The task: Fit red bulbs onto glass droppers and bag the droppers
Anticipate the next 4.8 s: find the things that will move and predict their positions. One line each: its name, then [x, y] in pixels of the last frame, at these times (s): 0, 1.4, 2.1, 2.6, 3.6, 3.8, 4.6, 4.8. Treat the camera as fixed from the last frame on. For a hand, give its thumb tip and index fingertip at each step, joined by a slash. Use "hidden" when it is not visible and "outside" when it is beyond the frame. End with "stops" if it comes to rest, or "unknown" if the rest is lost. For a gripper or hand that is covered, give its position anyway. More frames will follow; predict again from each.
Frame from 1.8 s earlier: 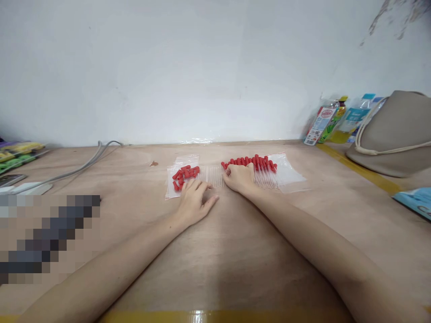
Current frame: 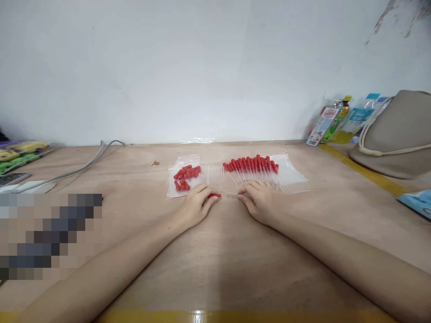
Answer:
red rubber bulb: [215, 195] [218, 202] [222, 183] hidden hidden hidden hidden hidden
clear glass dropper tube: [236, 196] [231, 201] [235, 187] hidden hidden hidden hidden hidden
red rubber bulb: hidden hidden hidden hidden hidden hidden [209, 187] [217, 199]
clear glass dropper tube: hidden hidden hidden hidden hidden hidden [231, 184] [237, 199]
left hand: [216, 196]/[219, 196] [222, 204]/[224, 203] [218, 200]/[216, 184] [217, 201]/[218, 200] [212, 196]/[210, 193] [198, 185]/[193, 183] [207, 192]/[208, 190] [215, 201]/[218, 198]
right hand: [240, 197]/[239, 198] [233, 200]/[231, 203] [237, 189]/[232, 191] [233, 168]/[237, 173] [222, 175]/[225, 177] [222, 175]/[224, 177] [236, 186]/[240, 191] [246, 202]/[247, 203]

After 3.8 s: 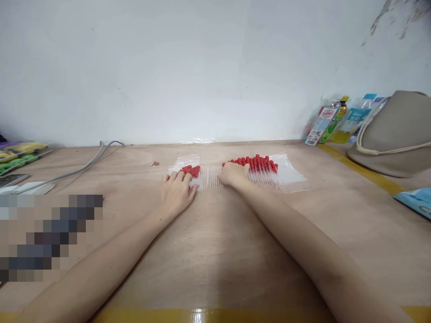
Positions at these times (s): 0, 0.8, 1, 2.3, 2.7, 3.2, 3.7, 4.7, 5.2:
red rubber bulb: hidden [210, 187] [218, 199] [220, 200] [217, 198] [216, 199] [215, 197] hidden hidden
clear glass dropper tube: hidden [231, 184] [237, 199] [232, 200] [232, 198] [231, 198] [229, 198] hidden hidden
left hand: [198, 185]/[193, 183] [208, 192]/[209, 190] [216, 201]/[219, 198] [222, 201]/[225, 201] [222, 201]/[222, 198] [221, 202]/[222, 200] [221, 200]/[221, 194] [217, 200]/[218, 202] [218, 201]/[218, 202]
right hand: [222, 175]/[225, 177] [237, 185]/[240, 190] [246, 202]/[248, 202] [232, 198]/[233, 201] [233, 199]/[234, 198] [236, 198]/[235, 202] [234, 198]/[236, 203] [235, 169]/[241, 176] [224, 174]/[226, 175]

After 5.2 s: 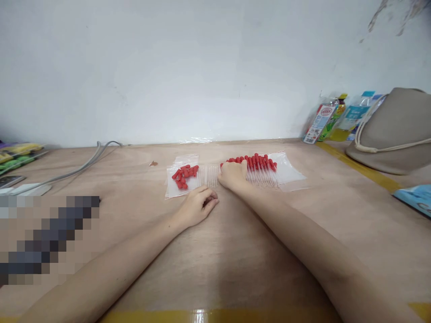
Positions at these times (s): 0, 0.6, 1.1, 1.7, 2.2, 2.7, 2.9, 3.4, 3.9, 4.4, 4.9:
red rubber bulb: hidden hidden hidden [209, 193] [213, 191] [214, 191] [214, 193] [215, 199] [215, 200] [233, 165] hidden
clear glass dropper tube: hidden [224, 178] [230, 196] [232, 191] [229, 192] [229, 193] [229, 195] [229, 198] [227, 200] [240, 177] hidden
left hand: [217, 200]/[217, 201] [190, 179]/[185, 178] [184, 179]/[184, 176] [206, 195]/[211, 189] [216, 193]/[218, 193] [216, 193]/[219, 191] [217, 194]/[219, 194] [220, 201]/[221, 200] [221, 203]/[222, 202] [215, 198]/[213, 181] [215, 199]/[215, 197]
right hand: [223, 173]/[225, 174] [228, 180]/[233, 183] [235, 198]/[236, 194] [238, 193]/[238, 193] [236, 195]/[228, 192] [234, 197]/[229, 193] [233, 198]/[227, 196] [231, 198]/[227, 199] [227, 199]/[229, 206] [242, 178]/[239, 181] [244, 168]/[248, 175]

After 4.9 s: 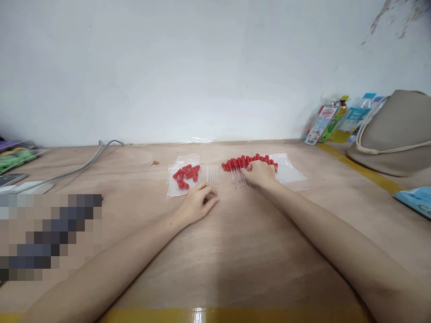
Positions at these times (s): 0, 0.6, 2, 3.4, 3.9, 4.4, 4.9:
clear glass dropper tube: hidden hidden [234, 193] [232, 200] [227, 201] [229, 199] hidden
left hand: [216, 198]/[216, 197] [196, 179]/[194, 181] [219, 199]/[220, 198] [221, 203]/[223, 202] [220, 203]/[222, 201] [219, 201]/[223, 189] [214, 199]/[216, 190]
right hand: [245, 169]/[248, 175] [219, 172]/[223, 175] [240, 197]/[234, 195] [237, 199]/[232, 200] [228, 200]/[230, 206] [230, 197]/[228, 201] [233, 165]/[236, 171]

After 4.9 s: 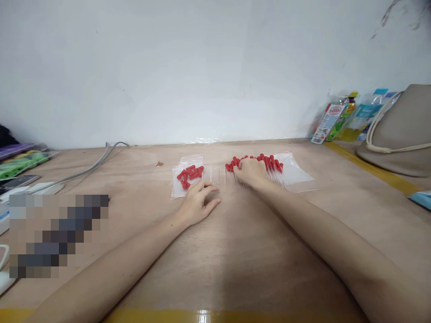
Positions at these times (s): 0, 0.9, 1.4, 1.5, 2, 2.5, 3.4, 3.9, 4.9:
red rubber bulb: hidden [185, 181] [190, 184] [194, 181] [218, 191] [217, 191] [219, 199] [218, 199] hidden
clear glass dropper tube: hidden hidden [245, 186] [246, 187] [235, 195] [235, 194] [233, 199] [231, 199] hidden
left hand: [218, 199]/[220, 191] [190, 181]/[193, 178] [193, 186]/[195, 186] [197, 184]/[198, 183] [221, 196]/[220, 197] [223, 195]/[220, 188] [225, 203]/[228, 200] [224, 203]/[228, 199] [195, 184]/[192, 184]
right hand: [237, 166]/[240, 171] [225, 174]/[227, 177] [249, 190]/[244, 185] [252, 191]/[246, 187] [244, 197]/[243, 197] [242, 197]/[241, 198] [238, 199]/[234, 200] [233, 199]/[234, 204] [221, 170]/[227, 176]

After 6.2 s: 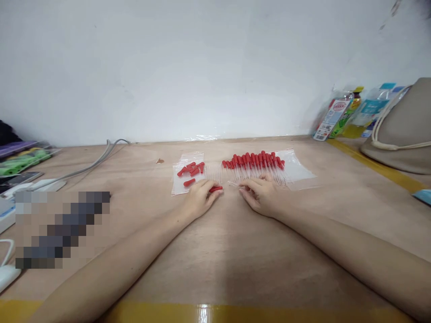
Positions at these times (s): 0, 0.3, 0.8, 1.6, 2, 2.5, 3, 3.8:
red rubber bulb: [216, 188] [217, 187] [216, 187] [217, 193] [218, 195] [219, 197] [235, 163] hidden
clear glass dropper tube: [238, 186] [233, 190] [232, 191] [231, 192] [231, 193] [231, 196] [239, 175] hidden
left hand: [221, 191]/[220, 189] [222, 190]/[222, 187] [221, 189]/[222, 187] [221, 195]/[224, 193] [224, 198]/[226, 197] [224, 200]/[227, 198] [208, 185]/[206, 178] [196, 181]/[193, 178]
right hand: [244, 190]/[240, 188] [237, 195]/[235, 193] [237, 196]/[234, 195] [237, 193]/[232, 195] [238, 192]/[234, 195] [233, 195]/[237, 204] [236, 173]/[240, 182] [222, 170]/[225, 175]

